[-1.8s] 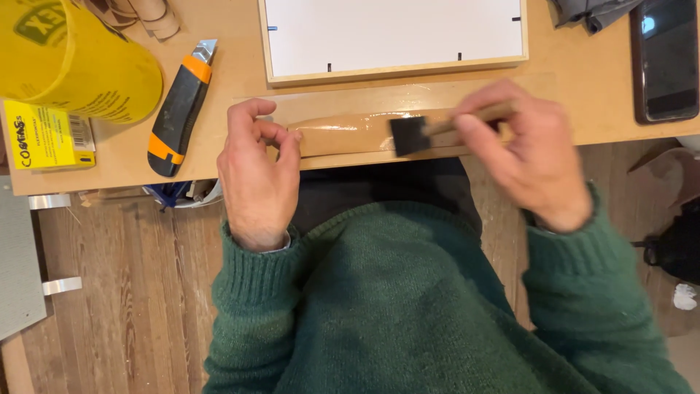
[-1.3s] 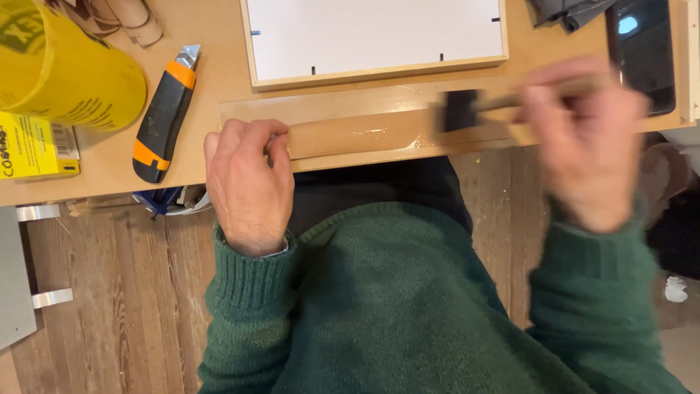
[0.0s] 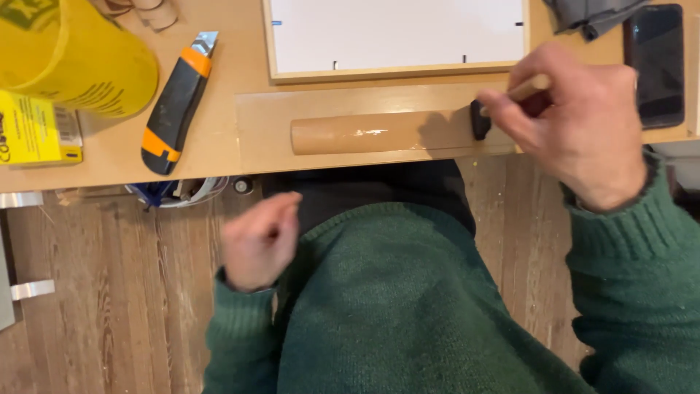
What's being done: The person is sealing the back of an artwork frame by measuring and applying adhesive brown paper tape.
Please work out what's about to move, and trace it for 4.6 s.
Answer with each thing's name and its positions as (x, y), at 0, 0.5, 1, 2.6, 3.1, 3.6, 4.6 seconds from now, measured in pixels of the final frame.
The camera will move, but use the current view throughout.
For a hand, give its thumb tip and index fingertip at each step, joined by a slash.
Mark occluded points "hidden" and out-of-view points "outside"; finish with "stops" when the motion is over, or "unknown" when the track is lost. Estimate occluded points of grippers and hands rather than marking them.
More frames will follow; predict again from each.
black foam brush with wooden handle: (505, 103) (343, 117) (359, 105) hidden (391, 131) (208, 163) (354, 120)
left hand: (290, 207)/(292, 195) (346, 218)/(343, 218) (342, 219)/(339, 216) (334, 219)/(334, 215) (335, 216)/(333, 215) stops
right hand: (493, 91)/(525, 83) (319, 115)/(348, 98) (357, 115)/(363, 95) unknown

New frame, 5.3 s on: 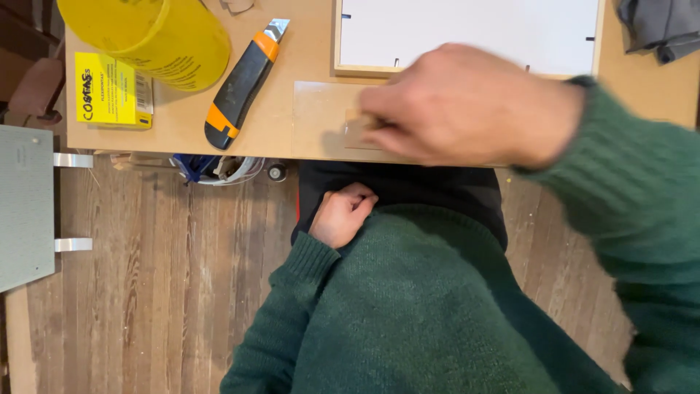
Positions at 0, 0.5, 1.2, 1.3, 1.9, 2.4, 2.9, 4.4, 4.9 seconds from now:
black foam brush with wooden handle: (367, 120) (403, 118) (627, 109) (525, 110) (636, 133) (656, 136) (484, 112) (304, 21) (200, 0)
right hand: (373, 139)/(392, 123) (420, 113)/(422, 110) (648, 105)/(676, 108) (543, 109)/(555, 109) (657, 128)/(662, 138) (685, 131)/(693, 135) (477, 115)/(501, 115) (345, 17)/outside unknown

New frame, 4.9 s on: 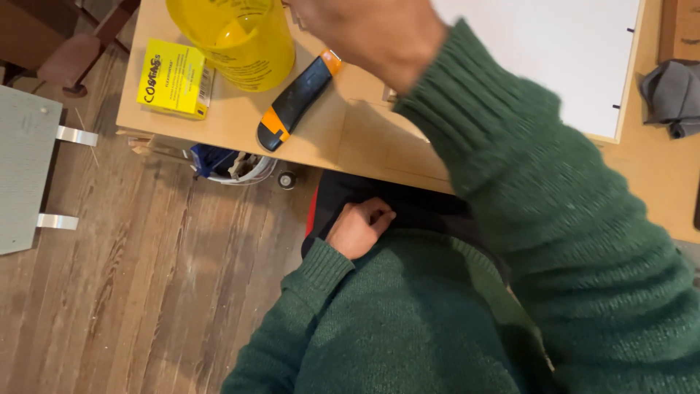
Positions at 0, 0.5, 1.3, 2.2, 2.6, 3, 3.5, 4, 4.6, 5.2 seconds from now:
black foam brush with wooden handle: (287, 30) outside hidden hidden hidden hidden hidden outside stops
strip of brown paper tape: (429, 162) (429, 162) (429, 162) (429, 162) (462, 183) (462, 183) (459, 183) (463, 178) (487, 159) (524, 112)
left hand: (391, 215)/(388, 214) (390, 214)/(389, 212) (387, 215)/(383, 216) (387, 217)/(383, 217) (388, 217)/(383, 217) (387, 217)/(382, 217) (385, 217)/(381, 218) (389, 221)/(383, 220) (437, 223)/(434, 206) (374, 133)/(372, 122)

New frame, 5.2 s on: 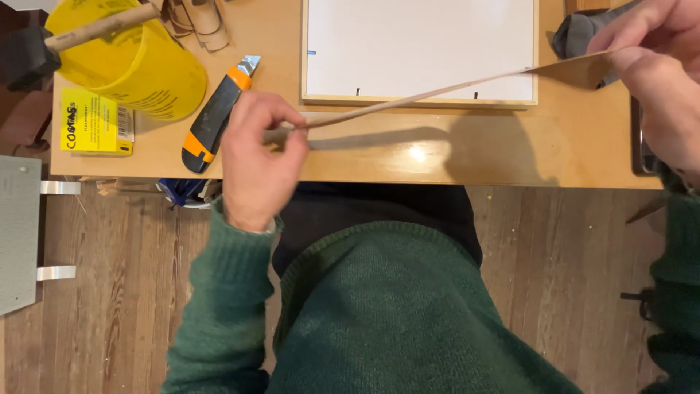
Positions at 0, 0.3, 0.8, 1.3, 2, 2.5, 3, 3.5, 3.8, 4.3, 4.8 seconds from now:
strip of brown paper tape: (454, 88) (432, 87) (425, 96) (426, 100) (428, 100) (430, 99) (430, 99) (429, 98) (430, 98) (432, 98) (424, 101)
left hand: (298, 129)/(293, 120) (312, 91)/(311, 85) (319, 99)/(306, 53) (320, 104)/(303, 57) (321, 103)/(304, 57) (326, 116)/(301, 78) (405, 188)/(365, 118) (407, 189)/(365, 119) (407, 189)/(365, 119) (398, 183)/(355, 117) (480, 213)/(450, 133)
right hand: (623, 51)/(615, 59) (566, 77)/(561, 84) (532, 93)/(542, 90) (537, 95)/(545, 89) (534, 97)/(544, 90) (539, 94)/(550, 90) (542, 93)/(553, 81) (543, 91)/(554, 79) (545, 90)/(555, 79) (543, 90)/(555, 79) (537, 91)/(546, 83)

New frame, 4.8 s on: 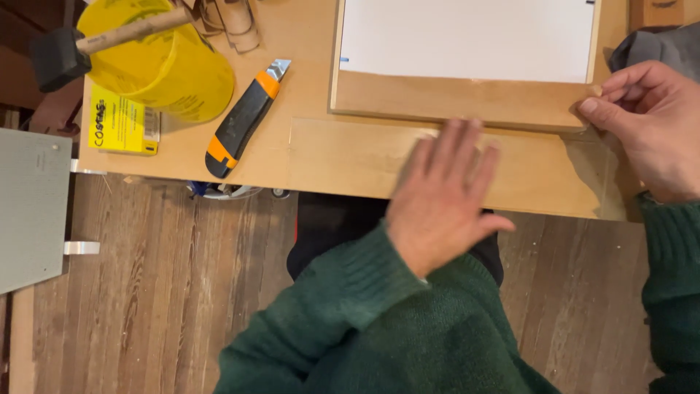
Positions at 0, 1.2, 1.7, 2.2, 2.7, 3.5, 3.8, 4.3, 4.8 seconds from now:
strip of brown paper tape: (459, 100) (456, 99) (452, 101) (434, 102) (438, 99) (434, 95) (435, 97) (459, 94) (460, 88)
left hand: (512, 230)/(486, 140) (446, 187)/(408, 113) (511, 217)/(492, 135) (526, 210)/(510, 132) (526, 208)/(511, 131) (548, 209)/(537, 130) (543, 208)/(532, 131) (423, 180)/(378, 107) (354, 168)/(299, 107)
right hand: (592, 99)/(604, 89) (587, 103)/(598, 97) (577, 110)/(589, 103) (558, 110)/(570, 97) (550, 115)/(571, 102) (570, 124)/(584, 101) (575, 127)/(587, 102) (573, 147)/(583, 115) (661, 123)/(697, 96)

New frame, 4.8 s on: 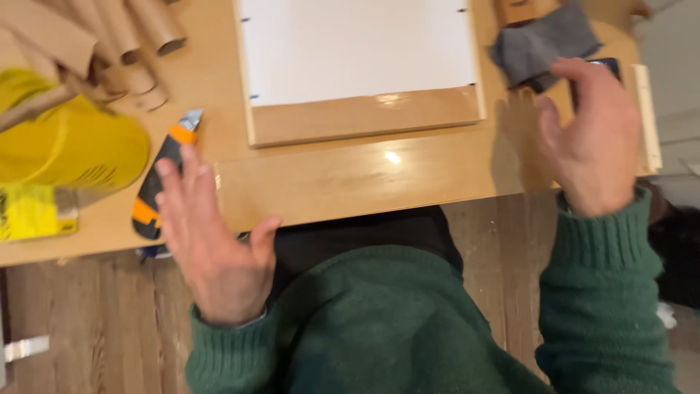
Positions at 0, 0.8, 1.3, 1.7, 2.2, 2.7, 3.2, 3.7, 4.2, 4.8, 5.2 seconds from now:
gray cloth: (544, 46) (426, 203) (395, 214) (420, 196) (558, 55) (541, 53) stops
left hand: (280, 208)/(202, 166) (399, 240)/(372, 157) (367, 242)/(385, 210) (384, 214)/(357, 169) (238, 54)/(226, 85) (242, 50)/(239, 83) (251, 65)/(237, 78) (250, 64)/(235, 77) (254, 65)/(240, 79) (259, 65)/(244, 80) (252, 64)/(240, 75)
right hand: (543, 102)/(563, 74) (476, 160)/(463, 143) (414, 196)/(409, 169) (410, 218)/(419, 179) (555, 60)/(602, 2) (477, 116)/(488, 105) (430, 121)/(432, 108) (272, 138)/(286, 134) (335, 132)/(343, 125) (488, 123)/(496, 113) (398, 127)/(405, 116)

